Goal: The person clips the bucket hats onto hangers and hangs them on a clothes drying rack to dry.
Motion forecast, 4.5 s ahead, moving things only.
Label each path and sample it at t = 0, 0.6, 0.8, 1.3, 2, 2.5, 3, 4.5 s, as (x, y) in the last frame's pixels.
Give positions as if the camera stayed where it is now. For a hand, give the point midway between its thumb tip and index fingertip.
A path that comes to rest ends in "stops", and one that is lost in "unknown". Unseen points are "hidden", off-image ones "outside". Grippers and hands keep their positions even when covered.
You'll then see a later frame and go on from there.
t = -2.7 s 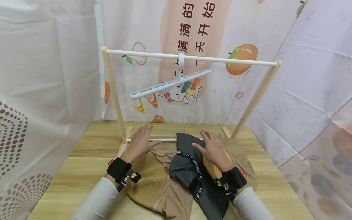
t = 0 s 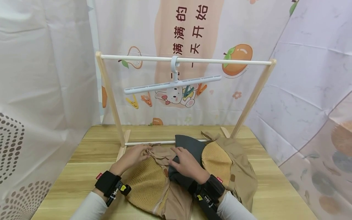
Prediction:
tan woven bucket hat with fabric brim: (155, 182) (155, 182) (155, 182) (155, 182) (155, 182) (155, 182) (155, 182) (156, 175)
left hand: (154, 153) (152, 158) (151, 157) (150, 161) (149, 168) (149, 170) (149, 173) (147, 178)
right hand: (172, 155) (164, 159) (163, 162) (156, 170) (148, 182) (145, 194) (145, 202) (145, 207)

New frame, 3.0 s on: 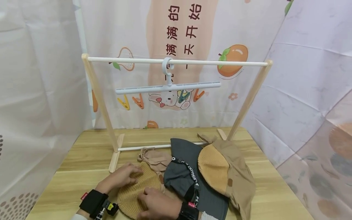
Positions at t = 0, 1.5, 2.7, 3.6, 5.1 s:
tan woven bucket hat with fabric brim: (143, 186) (146, 188) (145, 189) (148, 182) (149, 179)
left hand: (143, 179) (142, 185) (142, 183) (142, 172) (137, 163)
right hand: (139, 212) (138, 216) (142, 212) (143, 197) (151, 179)

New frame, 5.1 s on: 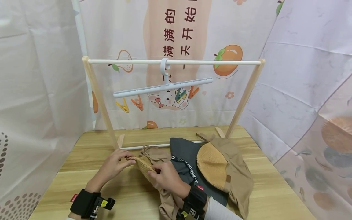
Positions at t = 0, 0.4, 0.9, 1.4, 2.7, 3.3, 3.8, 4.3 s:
tan woven bucket hat with fabric brim: (149, 169) (149, 169) (149, 167) (150, 168) (158, 162) (157, 158) (156, 157) (155, 154)
left hand: (137, 161) (137, 161) (138, 157) (141, 152) (150, 139) (150, 136) (150, 133) (150, 129)
right hand: (151, 176) (150, 175) (150, 173) (152, 174) (154, 160) (156, 155) (158, 151) (154, 141)

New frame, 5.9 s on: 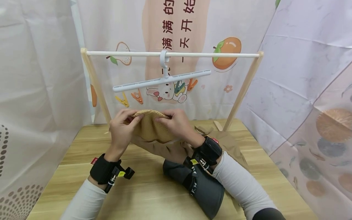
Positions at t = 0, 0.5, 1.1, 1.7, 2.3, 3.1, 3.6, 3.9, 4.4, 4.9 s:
tan woven bucket hat with fabric brim: (154, 133) (156, 133) (162, 130) (168, 126) (172, 124) (177, 119) (179, 118) (180, 118) (182, 119) (184, 117)
left hand: (144, 115) (147, 114) (155, 113) (160, 112) (165, 107) (169, 102) (173, 100) (176, 99) (180, 100) (182, 97)
right hand: (157, 119) (161, 117) (168, 114) (174, 110) (178, 106) (183, 101) (185, 101) (187, 101) (187, 100) (191, 97)

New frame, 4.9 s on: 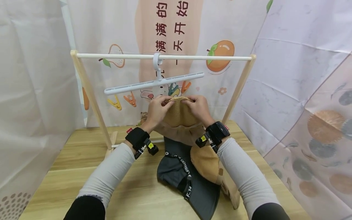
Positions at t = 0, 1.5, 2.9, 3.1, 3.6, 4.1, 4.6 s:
light blue hanger with colored clips: (158, 82) (159, 83) hidden (163, 84) (150, 84) stops
left hand: (176, 100) (175, 83) unknown
right hand: (184, 99) (192, 98) (190, 93) (190, 95) (190, 99) (190, 97) (186, 97)

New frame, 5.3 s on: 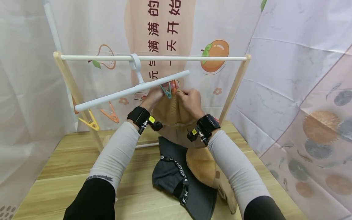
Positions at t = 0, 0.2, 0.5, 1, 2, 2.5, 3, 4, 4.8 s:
tan woven bucket hat with fabric brim: (173, 114) (174, 112) (172, 112) (169, 115) (165, 118) stops
left hand: (171, 86) (169, 84) (162, 88) (163, 89) (156, 93) (153, 99) (153, 105) (153, 119) (154, 128)
right hand: (179, 92) (179, 89) (182, 100) (187, 110) (184, 111) (183, 112) (180, 117) (178, 126) (178, 134)

